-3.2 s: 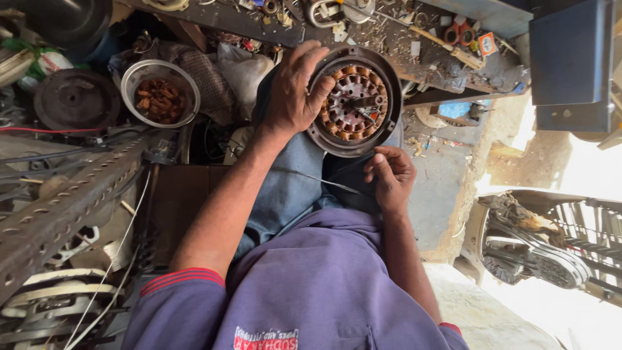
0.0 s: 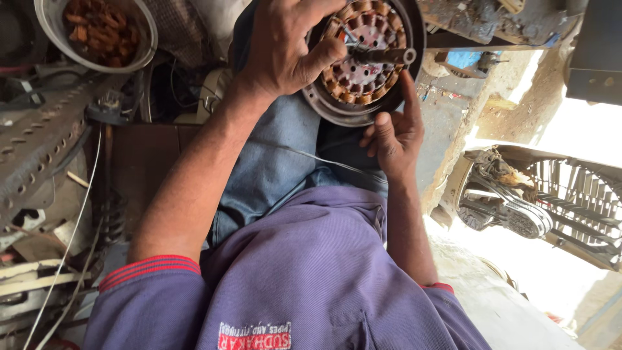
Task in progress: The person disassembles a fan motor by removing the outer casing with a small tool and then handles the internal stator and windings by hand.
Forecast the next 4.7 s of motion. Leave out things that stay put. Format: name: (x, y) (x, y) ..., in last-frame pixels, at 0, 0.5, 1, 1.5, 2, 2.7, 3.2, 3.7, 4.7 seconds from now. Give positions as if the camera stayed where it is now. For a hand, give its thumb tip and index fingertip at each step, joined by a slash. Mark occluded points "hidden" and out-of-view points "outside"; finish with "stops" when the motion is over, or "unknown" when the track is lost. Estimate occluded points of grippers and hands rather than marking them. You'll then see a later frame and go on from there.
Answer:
round fan motor with copper-wound stator: (362, 52) (384, 46) (394, 65) (390, 71) (384, 72) (386, 71) (383, 69) (386, 69) (395, 71)
left hand: (332, 56)/outside (365, 31)/outside (366, 44)/outside (369, 47)/outside (363, 50)/outside (367, 43)/outside (363, 40)/outside (365, 40)/outside (375, 45)/outside
right hand: (379, 114)/(407, 73) (390, 116)/(419, 78) (575, 199)/(547, 168) (354, 162)/(351, 187) (369, 186)/(378, 170) (338, 173)/(347, 188) (340, 166)/(345, 181) (341, 166)/(345, 179) (344, 169)/(348, 180)

